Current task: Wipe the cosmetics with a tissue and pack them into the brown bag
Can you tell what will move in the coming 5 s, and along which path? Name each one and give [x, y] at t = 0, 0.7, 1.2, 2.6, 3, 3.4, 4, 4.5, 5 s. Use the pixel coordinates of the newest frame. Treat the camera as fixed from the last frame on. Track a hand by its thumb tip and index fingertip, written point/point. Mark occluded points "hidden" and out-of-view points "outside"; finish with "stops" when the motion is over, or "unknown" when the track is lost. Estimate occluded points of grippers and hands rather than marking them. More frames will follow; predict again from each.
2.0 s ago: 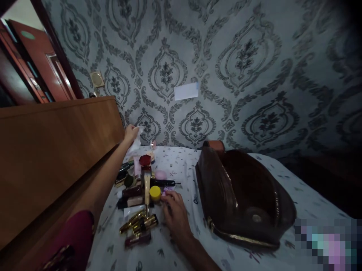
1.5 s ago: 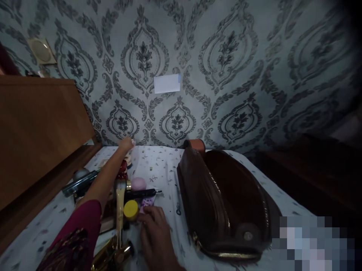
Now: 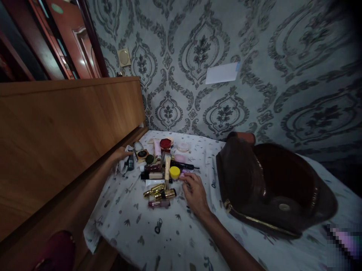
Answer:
white tissue: [123, 163] [133, 157] [143, 150] [134, 187] [148, 203] [177, 207] [156, 200] [199, 214] [180, 202]
red cosmetic jar: [165, 145] [169, 145] [149, 147] [139, 167] [155, 175] [190, 191] [196, 211] [199, 219] [186, 210]
left hand: [133, 152]/[130, 155] [173, 148]/[166, 141] [150, 140]/[152, 145] [133, 163]/[138, 164] [148, 171]/[155, 173] [188, 191]/[188, 181] [152, 195]/[156, 185] [195, 209]/[202, 205] [180, 198]/[188, 199]
right hand: [184, 182]/[179, 179] [184, 183]/[178, 179] [183, 184]/[178, 178] [152, 191]/[149, 185] [161, 195]/[159, 180] [192, 204]/[193, 186] [196, 221]/[198, 207] [193, 222]/[190, 209] [183, 222]/[188, 206]

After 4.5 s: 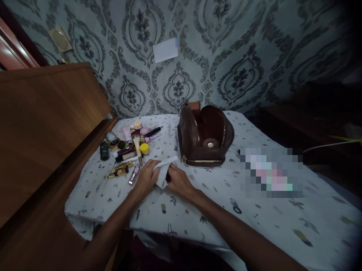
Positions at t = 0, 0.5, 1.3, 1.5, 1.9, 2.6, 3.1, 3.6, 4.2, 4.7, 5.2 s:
white tissue: [163, 170] [151, 168] [158, 166] [157, 166] [149, 173] [166, 166] [169, 175] [151, 166] [154, 182] [154, 171] [158, 167]
red cosmetic jar: [169, 176] [158, 174] [166, 168] [165, 168] [162, 170] [166, 171] [170, 173] [163, 170] [162, 171] [165, 172] [165, 174]
left hand: [159, 168]/[165, 163] [151, 166]/[157, 164] [162, 171]/[163, 160] [162, 171]/[162, 165] [147, 173]/[152, 173] [169, 173]/[172, 166] [168, 177]/[171, 181] [157, 173]/[156, 165] [154, 192]/[159, 179] [150, 173]/[152, 171] [153, 172]/[158, 164]
right hand: [162, 179]/[159, 171] [154, 181]/[158, 169] [161, 174]/[162, 164] [160, 175]/[161, 164] [160, 179]/[162, 163] [160, 178]/[171, 152] [163, 179]/[172, 150] [161, 179]/[161, 165] [161, 182]/[159, 159] [160, 175]/[157, 158] [161, 170]/[159, 162]

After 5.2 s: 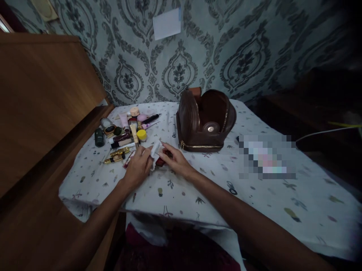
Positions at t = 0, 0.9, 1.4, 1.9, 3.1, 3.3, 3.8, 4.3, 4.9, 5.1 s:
white tissue: [156, 151] [149, 152] [151, 151] [159, 156] [153, 156] [154, 158] [156, 160] [151, 154] [154, 157] [155, 158]
left hand: [150, 156]/[155, 149] [148, 152]/[152, 154] [145, 156]/[156, 145] [152, 163]/[162, 153] [148, 157]/[155, 147] [149, 159]/[156, 148] [150, 162]/[161, 154] [147, 154]/[155, 145] [147, 159]/[157, 147] [149, 159]/[157, 145]
right hand: [158, 153]/[156, 146] [160, 154]/[154, 146] [161, 151]/[155, 142] [162, 146]/[162, 147] [160, 157]/[159, 142] [161, 153]/[160, 147] [162, 150]/[161, 148] [160, 160]/[158, 143] [161, 149]/[162, 149] [161, 148]/[164, 149]

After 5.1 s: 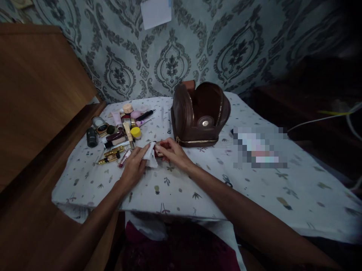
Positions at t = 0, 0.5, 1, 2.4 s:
red cosmetic jar: [159, 151] [161, 145] [161, 141] [151, 156]
right hand: [156, 146]/[159, 146] [161, 139]/[161, 141] [166, 133]/[161, 140] [152, 167]/[148, 147]

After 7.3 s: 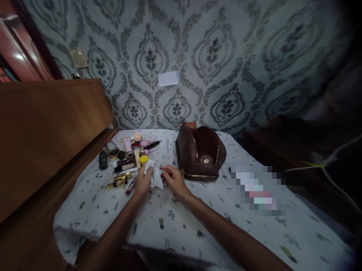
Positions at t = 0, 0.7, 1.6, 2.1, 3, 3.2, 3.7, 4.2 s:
white tissue: [154, 175] [135, 143] [130, 137] [126, 133] [153, 175] [150, 176] [155, 189] [167, 185]
red cosmetic jar: [163, 178] hidden hidden [136, 145] stops
dark jar with gold lid: hidden hidden hidden [132, 133] [161, 177] [160, 178] [164, 185] [167, 186]
left hand: [153, 166]/[153, 163] [141, 147]/[137, 145] [149, 151]/[140, 147] [136, 129]/[131, 133] [156, 174]/[159, 172] [152, 174]/[154, 173] [158, 172]/[159, 179] [162, 189]/[170, 183]
right hand: [162, 172]/[159, 170] [159, 181]/[154, 179] [160, 182]/[154, 177] [160, 180]/[154, 177] [156, 184]/[159, 166] [155, 186]/[157, 172] [159, 196]/[161, 175] [160, 196]/[160, 176]

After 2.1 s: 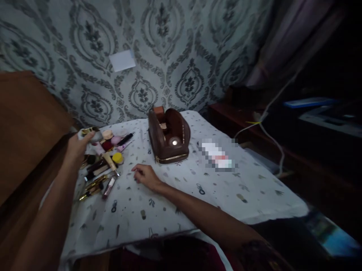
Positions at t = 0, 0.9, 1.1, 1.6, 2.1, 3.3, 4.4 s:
white tissue: [83, 135] [126, 172] [123, 174] [130, 186] [139, 178] [134, 188] [136, 173]
dark jar with gold lid: [90, 135] [136, 170] [134, 172] [140, 177] stops
left hand: [93, 129]/[91, 134] [129, 170]/[133, 167] [124, 171]/[128, 169] [129, 168]/[132, 174] [135, 183]/[143, 175] [130, 174]/[131, 184] [136, 185]/[139, 170]
right hand: [136, 174]/[129, 173] [131, 180]/[132, 161] [130, 182]/[130, 167] [137, 190]/[135, 169] [137, 190]/[134, 170] [139, 188]/[137, 176] [137, 190]/[138, 174]

